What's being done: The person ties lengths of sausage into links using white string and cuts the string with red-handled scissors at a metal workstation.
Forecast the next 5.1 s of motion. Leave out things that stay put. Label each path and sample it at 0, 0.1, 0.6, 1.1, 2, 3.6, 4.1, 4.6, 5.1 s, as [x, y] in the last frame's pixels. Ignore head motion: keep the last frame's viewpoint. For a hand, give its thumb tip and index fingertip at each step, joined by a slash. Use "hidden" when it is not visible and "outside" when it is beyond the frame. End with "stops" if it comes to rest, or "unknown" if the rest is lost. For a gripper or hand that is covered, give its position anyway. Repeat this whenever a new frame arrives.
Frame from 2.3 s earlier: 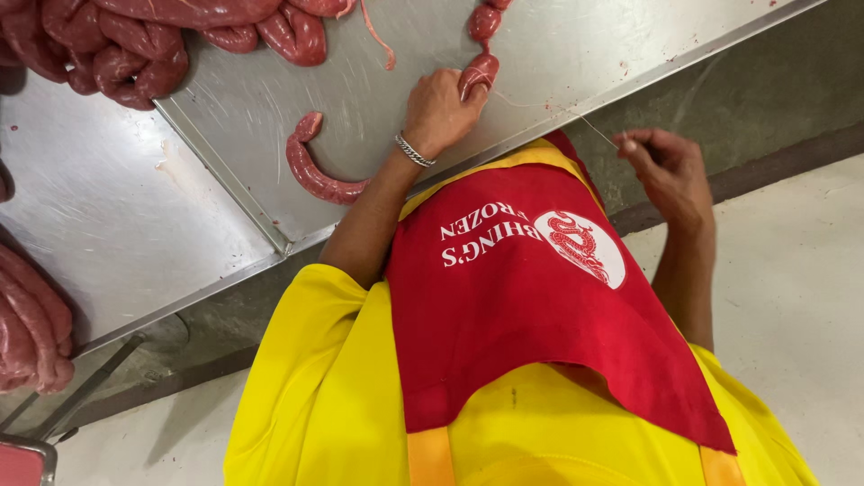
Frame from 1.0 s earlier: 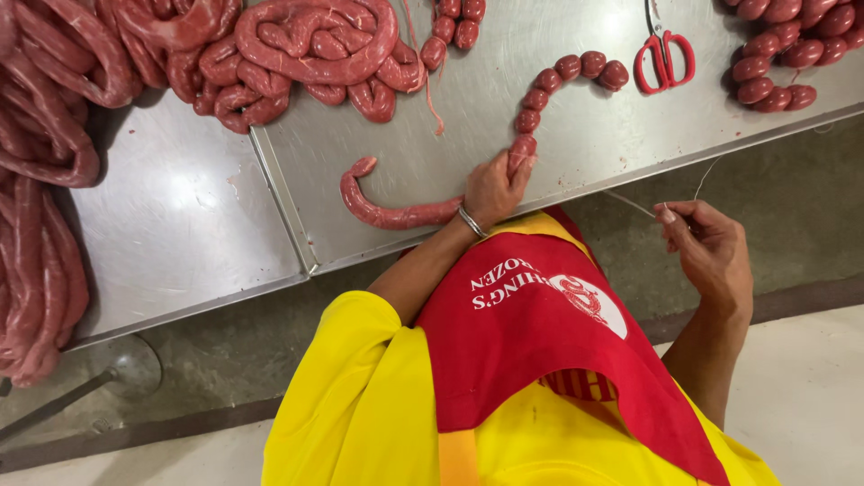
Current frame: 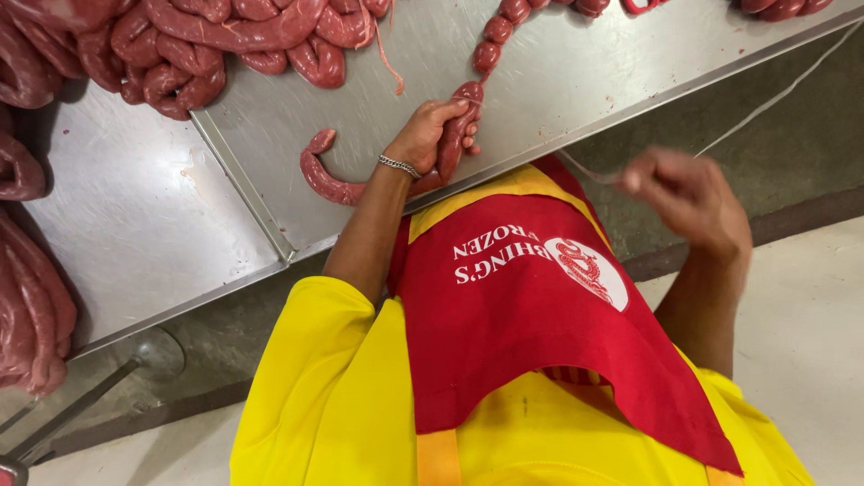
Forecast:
white string: [624, 175] [616, 141] [628, 146] [631, 207] hidden [676, 62] [708, 157] [701, 192] [700, 177]
left hand: [465, 102]/[475, 117] [469, 101]/[478, 118] [472, 108]/[483, 121] [464, 104]/[470, 117] [477, 120]/[481, 136] [466, 135]/[471, 143] [452, 133]/[462, 156] [418, 119]/[442, 136] [456, 136]/[456, 149]
right hand: [626, 178]/[626, 185] [624, 146]/[628, 157] [629, 167]/[627, 177] [660, 243]/[654, 248] unknown

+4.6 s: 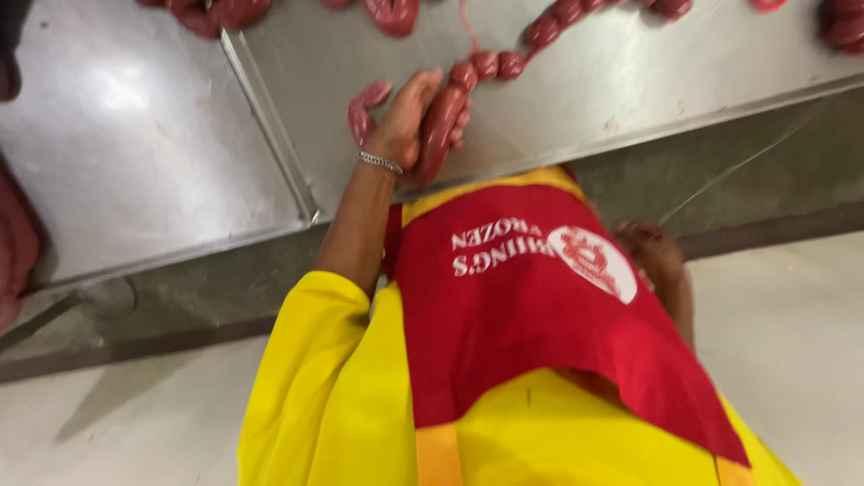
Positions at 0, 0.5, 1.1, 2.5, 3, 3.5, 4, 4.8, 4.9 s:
partly linked sausage strand: [473, 70] [477, 70] [471, 69] [446, 50] [422, 41] [479, 46] [479, 63] [484, 65] [487, 55]
white string: [682, 205] [690, 190] [706, 161] [618, 85] [551, 37] [606, 58] [600, 108] [590, 186] [616, 221]
left hand: [432, 84]/[453, 107] [467, 110]/[463, 124] [461, 98]/[468, 125] [451, 122]/[438, 131] [415, 104]/[414, 89] [457, 112]/[465, 119] [464, 101]/[471, 115] [469, 103]/[475, 121] [465, 98]/[465, 111]

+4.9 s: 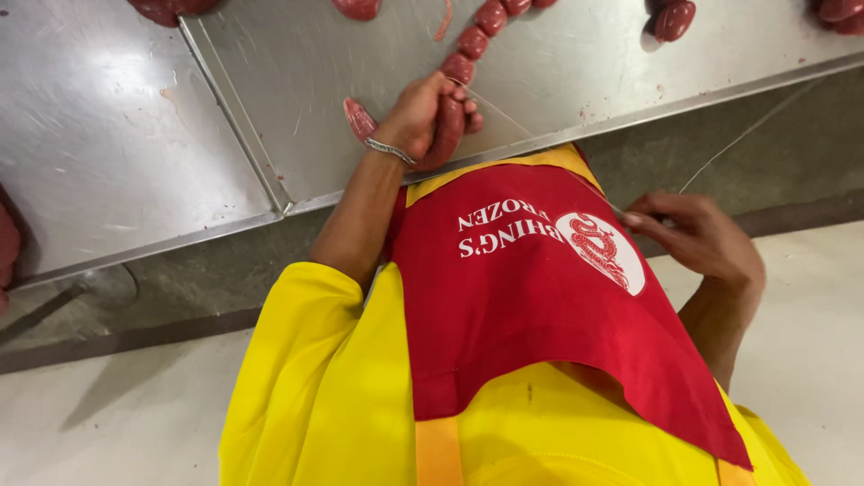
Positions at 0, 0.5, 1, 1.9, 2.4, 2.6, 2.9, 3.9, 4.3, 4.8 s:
partly linked sausage strand: [473, 43] [479, 26] [488, 29] [487, 22] [491, 20] [490, 22] [484, 24] outside [443, 3] outside
white string: [614, 205] [624, 188] [625, 134] [619, 76] [617, 80] [619, 80] [619, 81] [600, 79] [561, 82] [568, 76]
left hand: [453, 90]/[454, 103] [456, 83]/[463, 96] [476, 87]/[482, 104] [474, 83]/[482, 102] [474, 84]/[482, 102] [474, 86]/[481, 105] [472, 82]/[481, 101] [465, 72]/[477, 89] [437, 78]/[448, 89] [439, 75]/[454, 85]
right hand: [637, 224]/[632, 224] [649, 196]/[642, 193] [636, 114]/[685, 50] [634, 74]/[691, 23] [631, 76]/[693, 20] [631, 79]/[696, 25] [635, 80]/[700, 30] [613, 76]/[699, 6] [589, 74]/outside [591, 73]/[655, 1]

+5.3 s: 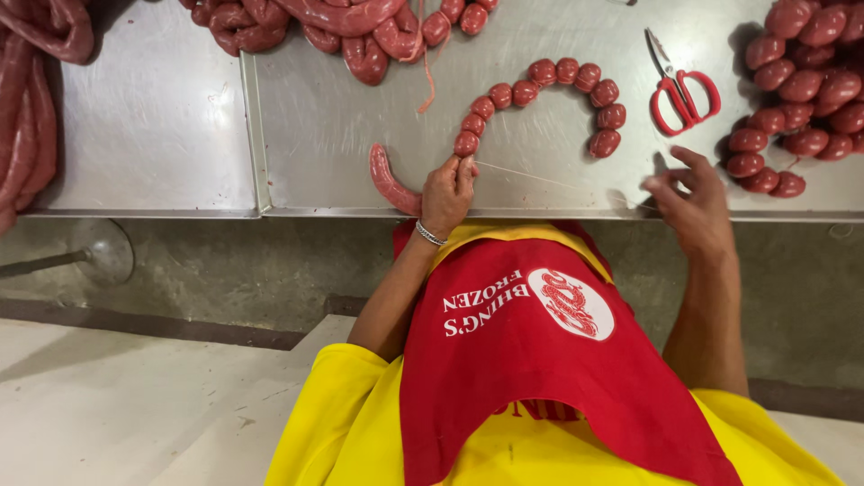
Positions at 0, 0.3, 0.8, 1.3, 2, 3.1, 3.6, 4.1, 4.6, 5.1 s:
white string: [594, 192] [705, 216] [660, 229] [607, 172] [637, 160] [622, 143] [537, 190] [661, 212] [685, 212] [630, 245]
left hand: [471, 159]/[473, 172] [473, 159]/[471, 170] [462, 148]/[470, 166] [456, 155]/[465, 171] [465, 156]/[474, 175] [471, 157]/[479, 174] [460, 150]/[465, 170] stops
right hand: [652, 183]/[676, 152] [759, 207]/[767, 193] [673, 209]/[693, 198] [616, 137]/[647, 123] [634, 123]/[675, 126] [606, 109]/[620, 68] [547, 202]/[534, 186] [752, 213]/[745, 216] [756, 224]/[746, 221] [649, 259]/[659, 264]

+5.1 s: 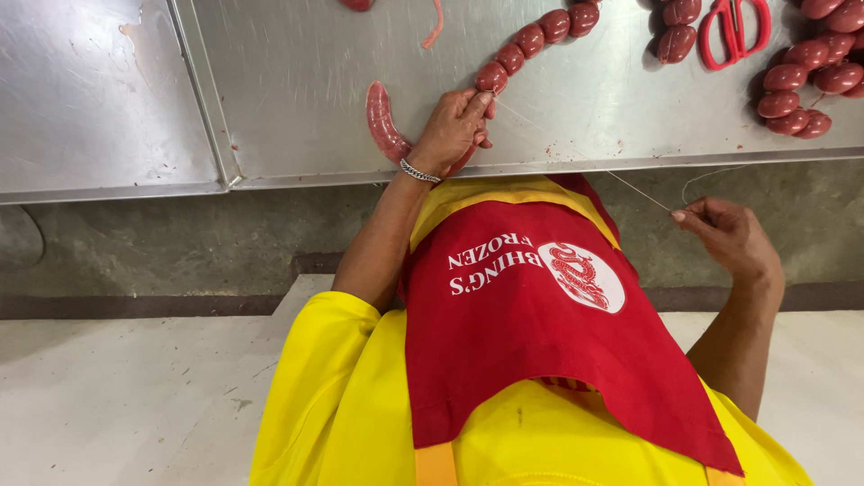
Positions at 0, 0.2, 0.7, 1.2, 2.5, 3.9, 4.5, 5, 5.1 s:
partly linked sausage strand: [524, 45] [524, 42] [522, 39] [514, 51] [481, 80] [470, 91] [483, 104] [535, 103] [542, 88]
white string: [655, 201] [651, 196] [648, 191] [643, 190] [611, 192] [595, 208] [600, 214] [625, 235] [654, 247]
left hand: [490, 93]/[490, 117] [488, 91]/[490, 113] [493, 88]/[492, 112] [497, 84]/[497, 101] [477, 96]/[482, 118] [446, 162]/[420, 143] [480, 156]/[459, 145] [520, 147]/[514, 126] [518, 150]/[495, 121]
right hand: [676, 215]/[681, 220] [672, 213]/[678, 219] [667, 203]/[675, 205] [660, 206]/[670, 213] [638, 207]/[642, 213] [623, 223]/[629, 228] [622, 225]/[628, 231] [645, 232]/[643, 231] [689, 232]/[683, 224]

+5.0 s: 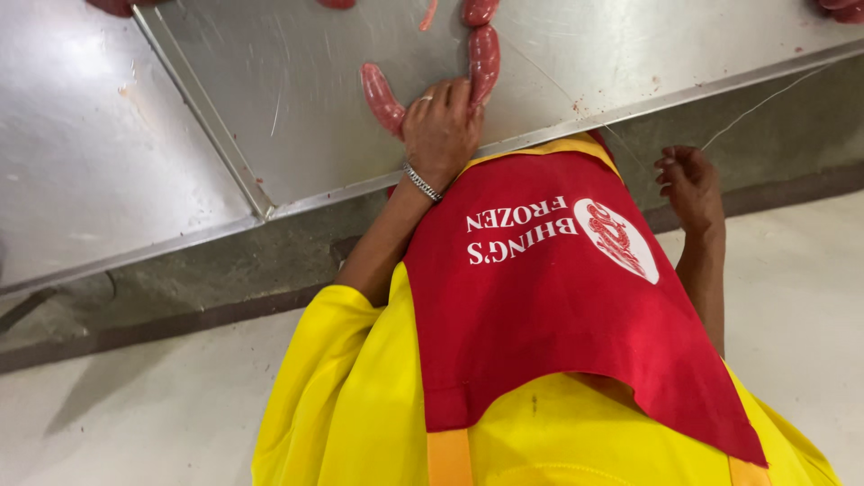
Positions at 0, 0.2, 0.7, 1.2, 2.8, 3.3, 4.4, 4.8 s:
partly linked sausage strand: [482, 54] [484, 34] outside outside outside outside outside outside
white string: [641, 165] [675, 173] [653, 36] [722, 16] hidden [779, 105] [574, 5] [723, 58]
left hand: [480, 107]/[465, 87] [477, 111]/[442, 88] [477, 58]/[476, 62] [474, 40]/[481, 66] [471, 42]/[479, 59] [463, 38]/[469, 49] [467, 41]/[488, 51] [433, 8]/[473, 11]
right hand: [663, 157]/[663, 156] [715, 146]/[707, 138] outside [508, 14]/outside unknown

